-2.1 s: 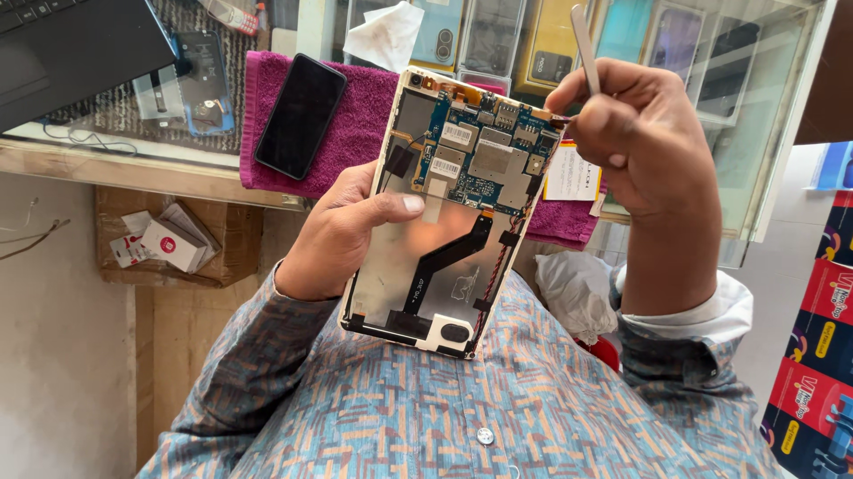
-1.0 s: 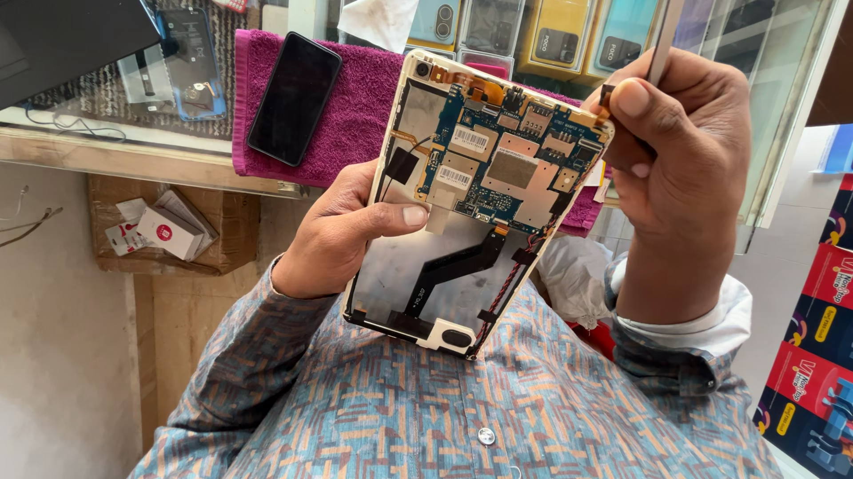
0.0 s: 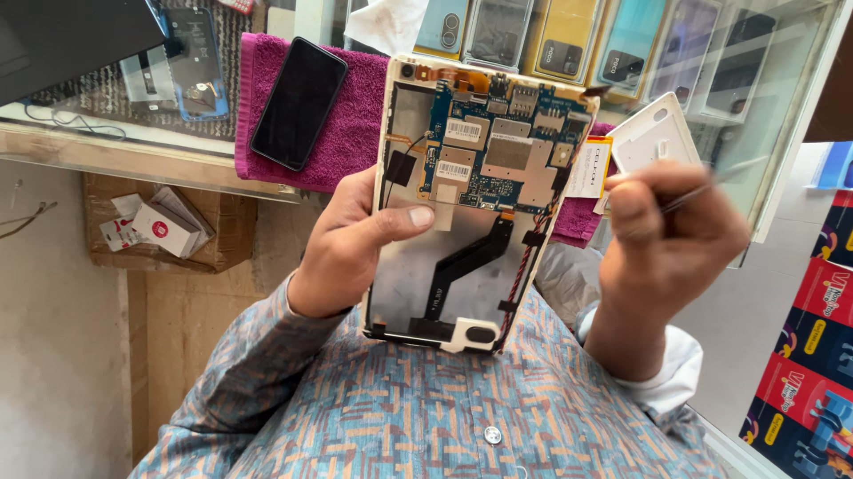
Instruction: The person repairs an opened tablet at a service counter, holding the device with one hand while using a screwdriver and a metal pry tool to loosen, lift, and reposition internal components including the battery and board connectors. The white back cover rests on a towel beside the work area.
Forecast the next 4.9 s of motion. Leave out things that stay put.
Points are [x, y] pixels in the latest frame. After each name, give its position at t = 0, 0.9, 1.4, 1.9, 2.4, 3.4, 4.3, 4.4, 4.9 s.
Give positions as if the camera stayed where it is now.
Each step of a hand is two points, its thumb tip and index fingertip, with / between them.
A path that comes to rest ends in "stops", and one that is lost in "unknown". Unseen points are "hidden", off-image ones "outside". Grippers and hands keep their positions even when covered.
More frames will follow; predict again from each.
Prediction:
opened tablet with exposed circuit board: [473, 206] [473, 212] [463, 222] [469, 224] [469, 224] [476, 217] [475, 210] [472, 207] [469, 212]
metal tweezers (pry tool): [685, 198] [602, 185] [578, 172] [562, 209] [531, 192] [546, 187] [572, 154] [580, 158] [545, 171]
left hand: [419, 215]/[448, 177] [448, 240]/[457, 203] [445, 246]/[454, 203] [447, 252]/[457, 213] [449, 249]/[456, 209] [452, 239]/[468, 199] [452, 222]/[466, 194] stops
right hand: [626, 180]/[621, 190] [553, 170]/[568, 166] [535, 164]/[551, 157] [550, 189]/[558, 174] [535, 181]/[549, 172] [536, 180]/[554, 170] [559, 154]/[563, 155] [555, 151]/[564, 152] [544, 160]/[556, 154]

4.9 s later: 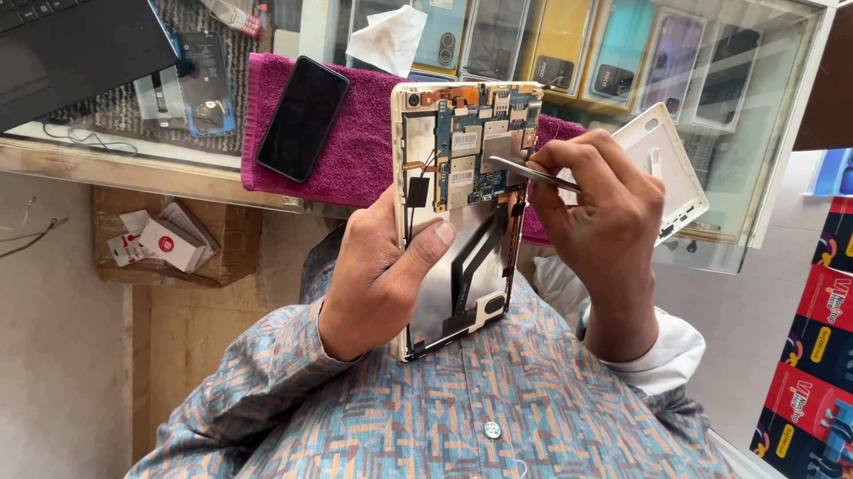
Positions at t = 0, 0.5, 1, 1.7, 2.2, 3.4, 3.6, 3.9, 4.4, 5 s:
opened tablet with exposed circuit board: [465, 214] [470, 213] [472, 217] [482, 227] [484, 234] [483, 234] [486, 238] [484, 244] [481, 259] [474, 257]
metal tweezers (pry tool): [538, 176] [581, 142] [596, 126] [635, 155] [640, 158] [611, 201] [612, 204] [617, 207] [647, 201] [647, 164]
small piece of black tape: hidden hidden [565, 165] [583, 181] hidden hidden hidden hidden hidden [585, 185]
left hand: [445, 224]/[458, 195] [438, 223]/[458, 190] [425, 214]/[449, 180] [433, 234]/[460, 196] [434, 242]/[461, 206] [434, 238]/[463, 199] [436, 236]/[463, 197] [433, 232]/[462, 203] [427, 229]/[461, 205] [419, 224]/[451, 203]
right hand: [538, 165]/[549, 159] [556, 153]/[557, 159] [591, 158]/[575, 160] [606, 179]/[601, 173] [613, 186]/[603, 185] [584, 182]/[599, 178] [587, 176]/[605, 176] [592, 176]/[610, 176] [616, 174]/[625, 175] [603, 178]/[603, 173]

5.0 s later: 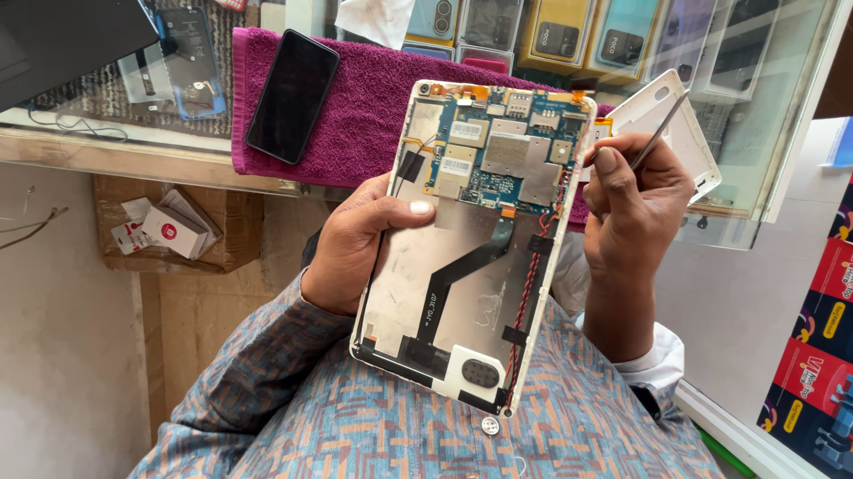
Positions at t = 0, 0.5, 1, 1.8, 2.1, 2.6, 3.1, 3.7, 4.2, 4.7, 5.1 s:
opened tablet with exposed circuit board: [472, 239] [467, 223] [455, 204] [439, 190] [450, 197] [464, 207] [476, 210] [482, 208] [482, 197] [471, 201] [474, 198]
metal tweezers (pry tool): [656, 136] [650, 140] [645, 148] [602, 150] [580, 159] hidden hidden hidden hidden hidden hidden
small piece of black tape: [589, 161] [585, 161] [588, 161] [568, 157] stops
left hand: [414, 206]/[448, 183] [411, 203]/[440, 177] [404, 201]/[427, 170] [391, 192]/[413, 155] [399, 193]/[425, 164] [407, 212]/[435, 176] [423, 229]/[448, 190] [430, 229]/[455, 185] [432, 214]/[457, 173] [420, 225]/[443, 183] [425, 230]/[443, 185]
right hand: [609, 152]/[609, 147] [606, 156]/[607, 151] [594, 167]/[602, 156] [578, 134]/[587, 127] [571, 144]/[581, 126] [574, 142]/[577, 131] [586, 181]/[590, 162] [567, 197]/[582, 159] [678, 335]/[637, 278] outside outside

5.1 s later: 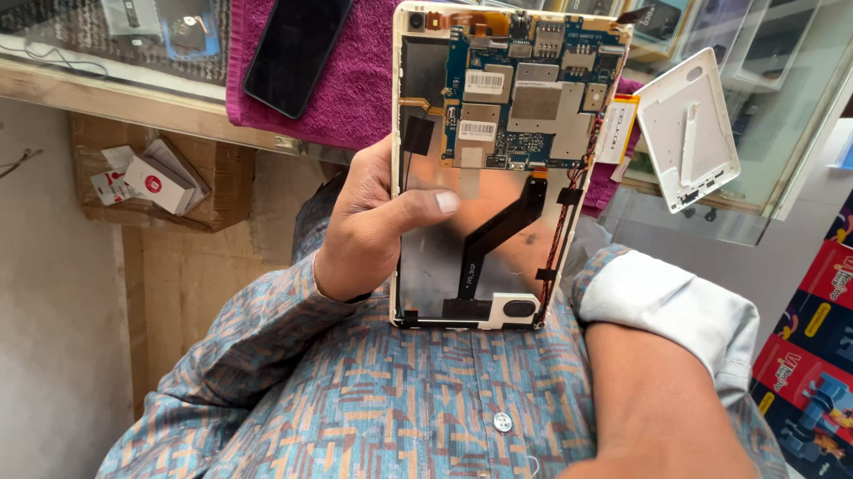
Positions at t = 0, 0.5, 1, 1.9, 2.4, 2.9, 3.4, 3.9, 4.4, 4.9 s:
opened tablet with exposed circuit board: [497, 170] [504, 169] [497, 158] [430, 132] [473, 142] [479, 162] [473, 168] [464, 166] [455, 160] [459, 148]
metal tweezers (pry tool): hidden hidden hidden [567, 133] [564, 130] [596, 164] [579, 171] [671, 152] [681, 147] [545, 166]
left hand: [441, 201]/[463, 153] [451, 215]/[473, 169] [458, 205]/[486, 152] [393, 145]/[414, 108] [430, 119]/[459, 108] [436, 130]/[467, 127] [426, 134]/[458, 131] [417, 136]/[451, 126] [403, 127]/[440, 114] [417, 131]/[450, 116]
right hand: outside [545, 204]/[594, 211] [504, 175]/[514, 168] [618, 144]/[626, 144] [550, 150]/[566, 134] [607, 167]/[606, 143] [597, 183]/[591, 165] [631, 139]/[632, 128] [697, 155]/[693, 124] [544, 167]/[560, 155]

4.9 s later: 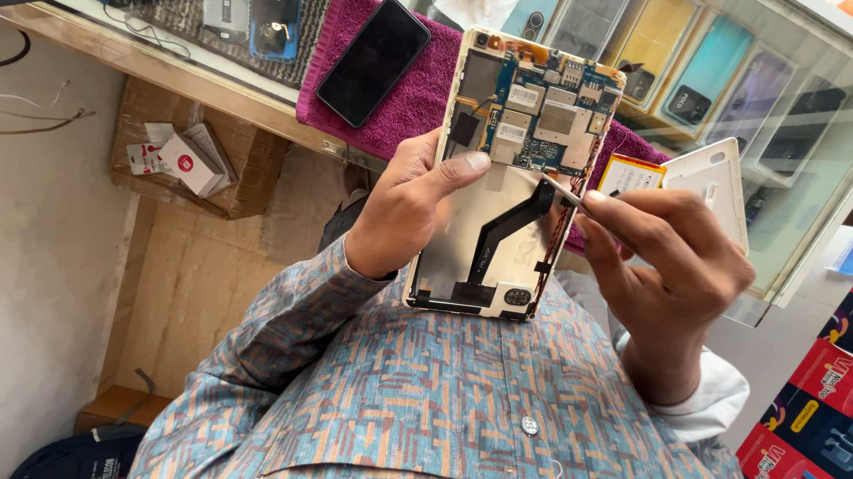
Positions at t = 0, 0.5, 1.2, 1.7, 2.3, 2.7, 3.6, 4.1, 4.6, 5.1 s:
metal tweezers (pry tool): [586, 208] [563, 193] [574, 197] [588, 199] [588, 197] [574, 185] [562, 173] stops
left hand: [478, 156]/[507, 149] [483, 159]/[512, 145] [485, 158]/[518, 143] [487, 152]/[520, 137] [489, 152]/[521, 137] [494, 152]/[524, 141] [491, 148]/[521, 140] [486, 149]/[513, 142] [486, 149]/[510, 143] [493, 153]/[518, 141]
right hand: [585, 208]/[603, 200] [560, 201]/[580, 183] [563, 196]/[581, 190] [567, 196]/[582, 187] [569, 198]/[584, 190] [570, 186]/[587, 180] [563, 173]/[576, 163] [555, 173]/[567, 160] [552, 174]/[564, 162] [561, 184]/[567, 166]

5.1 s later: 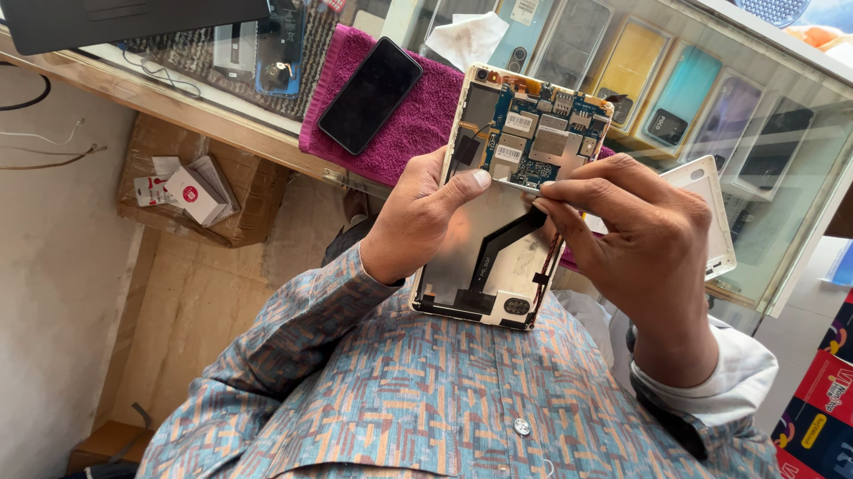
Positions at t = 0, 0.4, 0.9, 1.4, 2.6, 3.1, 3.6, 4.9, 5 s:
metal tweezers (pry tool): [542, 193] [544, 194] [550, 200] [555, 200] [547, 199] [545, 202] [541, 204] [535, 213] [535, 212]
left hand: [483, 173]/[505, 162] [486, 177]/[507, 164] [488, 180]/[508, 168] [490, 179]/[509, 169] [489, 179]/[512, 169] [486, 183]/[508, 175] [480, 184]/[503, 175] [477, 196]/[502, 189] [480, 197]/[503, 192]
right hand: [546, 199]/[550, 183] [544, 204]/[554, 186] [543, 204]/[554, 194] [540, 206]/[557, 200] [543, 200]/[555, 191] [544, 210]/[553, 200] [538, 209]/[547, 198] [537, 224]/[542, 215] [535, 223]/[544, 216]

